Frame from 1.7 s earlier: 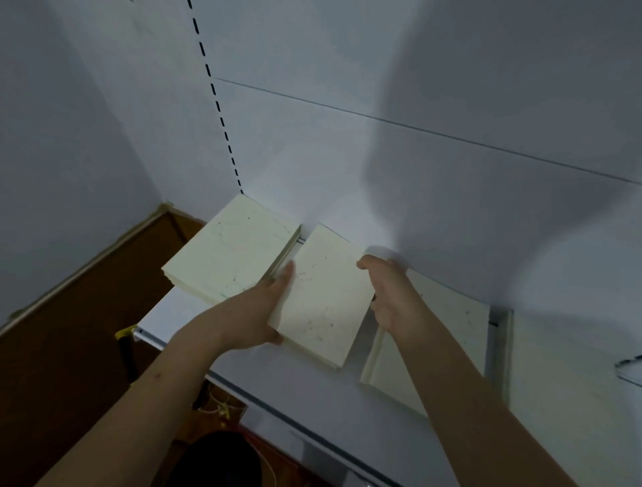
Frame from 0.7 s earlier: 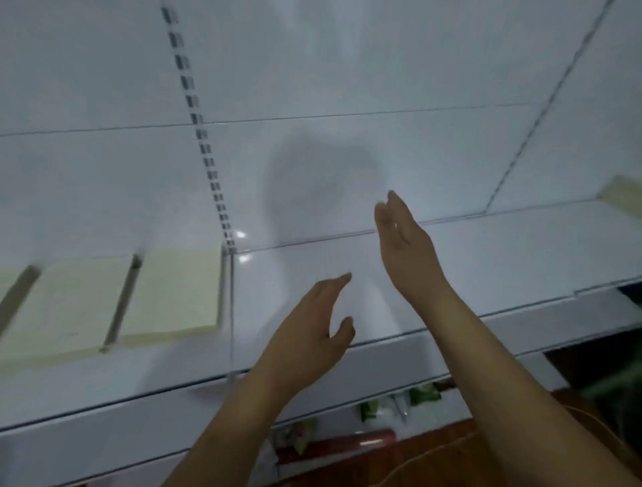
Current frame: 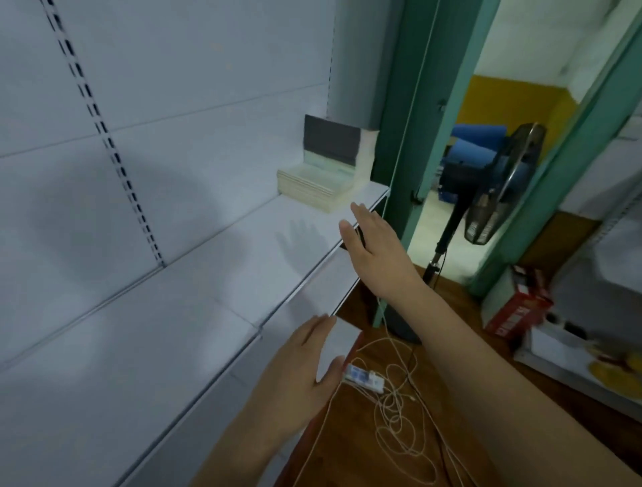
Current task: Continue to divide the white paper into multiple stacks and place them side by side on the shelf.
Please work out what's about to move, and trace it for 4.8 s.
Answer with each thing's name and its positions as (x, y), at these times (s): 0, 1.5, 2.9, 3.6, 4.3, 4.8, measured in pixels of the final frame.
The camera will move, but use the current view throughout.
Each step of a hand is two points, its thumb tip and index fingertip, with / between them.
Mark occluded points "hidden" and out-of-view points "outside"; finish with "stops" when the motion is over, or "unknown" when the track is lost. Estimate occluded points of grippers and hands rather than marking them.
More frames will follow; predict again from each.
cream paper booklets with blue dots: (316, 179) (316, 209) (325, 235) outside hidden hidden
left hand: (346, 348)/(333, 302) (302, 220)/(292, 219) (296, 249)/(290, 262) outside unknown
right hand: (342, 223)/(354, 202) (341, 196)/(326, 181) (296, 225)/(291, 234) outside unknown

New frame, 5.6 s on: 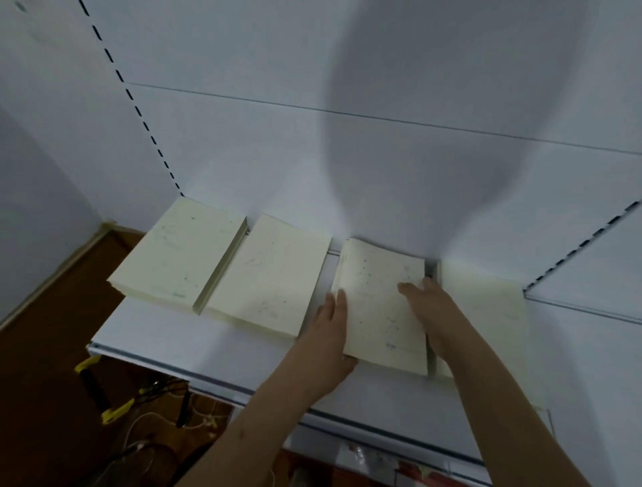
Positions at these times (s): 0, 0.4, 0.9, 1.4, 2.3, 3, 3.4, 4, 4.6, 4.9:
cream paper booklets with blue dots: (383, 306) (376, 301) (358, 288) stops
left hand: (361, 349)/(340, 283) (348, 349)/(340, 270) outside outside outside outside outside outside outside outside
right hand: (397, 279)/(418, 277) (393, 268)/(398, 276) outside unknown

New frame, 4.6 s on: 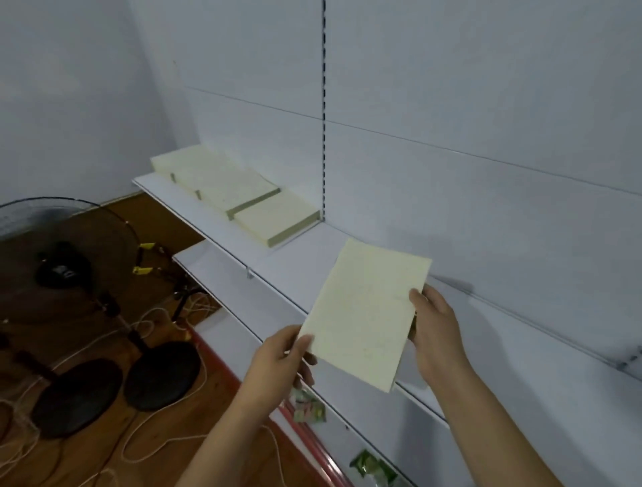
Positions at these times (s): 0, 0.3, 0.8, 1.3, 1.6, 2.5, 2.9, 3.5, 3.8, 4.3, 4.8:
plain cream paper booklets: (366, 311) (300, 275) (275, 214) (278, 218) (286, 207) stops
left hand: (309, 337)/(319, 335) (247, 288)/(259, 286) (239, 221)/(238, 199) (244, 218)/(251, 204) (245, 221)/(249, 187) outside outside outside outside outside outside
right hand: (409, 292)/(400, 285) (332, 257)/(325, 251) (294, 201)/(303, 203) (285, 200)/(299, 206) (298, 194)/(320, 202) outside unknown

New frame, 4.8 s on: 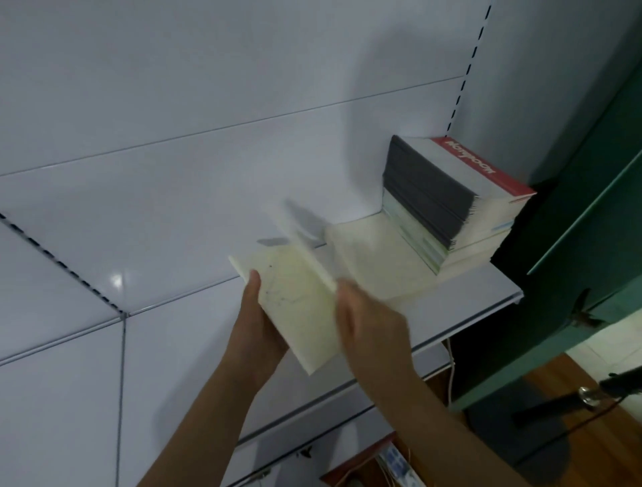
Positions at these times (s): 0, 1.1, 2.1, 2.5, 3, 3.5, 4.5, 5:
cream paper booklets with green dots: (293, 296) outside hidden hidden hidden hidden hidden hidden
left hand: (259, 272)/(291, 272) outside unknown
right hand: (338, 295)/(333, 290) outside outside unknown

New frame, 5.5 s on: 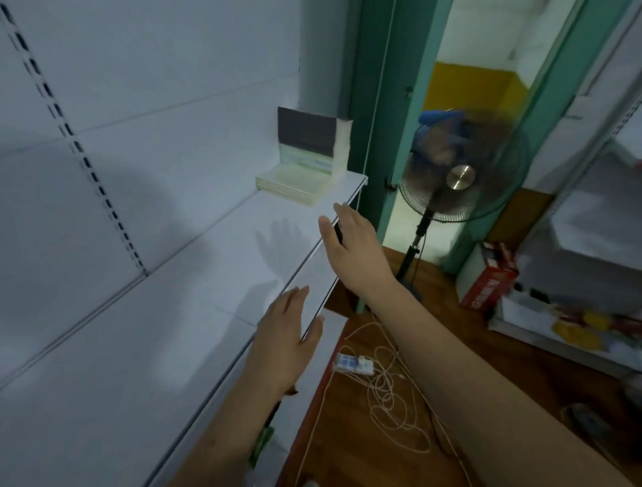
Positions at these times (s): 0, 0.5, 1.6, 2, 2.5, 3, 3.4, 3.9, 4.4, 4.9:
cream paper booklets with red specks: (294, 180) (294, 180) (263, 226) (281, 226) (286, 220) (256, 243) (209, 345) outside hidden hidden
left hand: (320, 313)/(306, 281) (319, 227)/(305, 215) (275, 213)/(267, 211) (285, 208)/(282, 208) (279, 196)/(279, 198) (273, 223)/(255, 232) (227, 352)/(209, 363) outside unknown
right hand: (322, 219)/(336, 204) (313, 153)/(320, 142) (310, 181)/(297, 176) (307, 191)/(305, 194) (318, 161)/(326, 177) (277, 204)/(255, 196) (187, 289)/(191, 302) outside unknown

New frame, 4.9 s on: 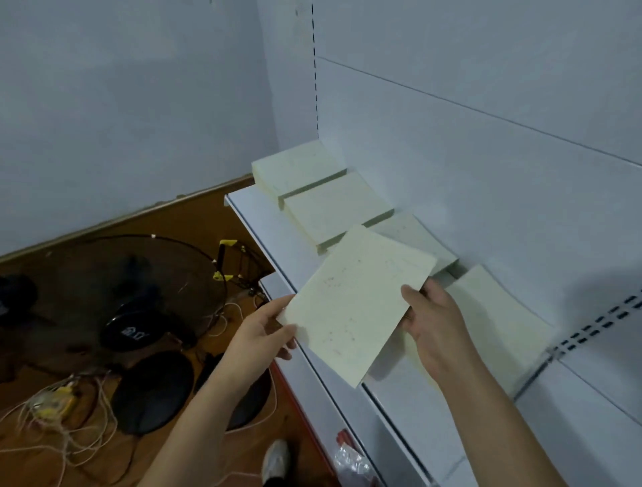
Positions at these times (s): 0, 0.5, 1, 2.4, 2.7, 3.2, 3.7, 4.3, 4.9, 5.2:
cream paper booklets with red specks: (356, 301) (330, 201) (332, 207) hidden hidden hidden hidden hidden hidden hidden
left hand: (295, 322)/(300, 293) (288, 212)/(296, 179) (296, 224)/(311, 190) unknown
right hand: (403, 288)/(395, 272) (361, 189)/(362, 182) (352, 187)/(359, 193) unknown

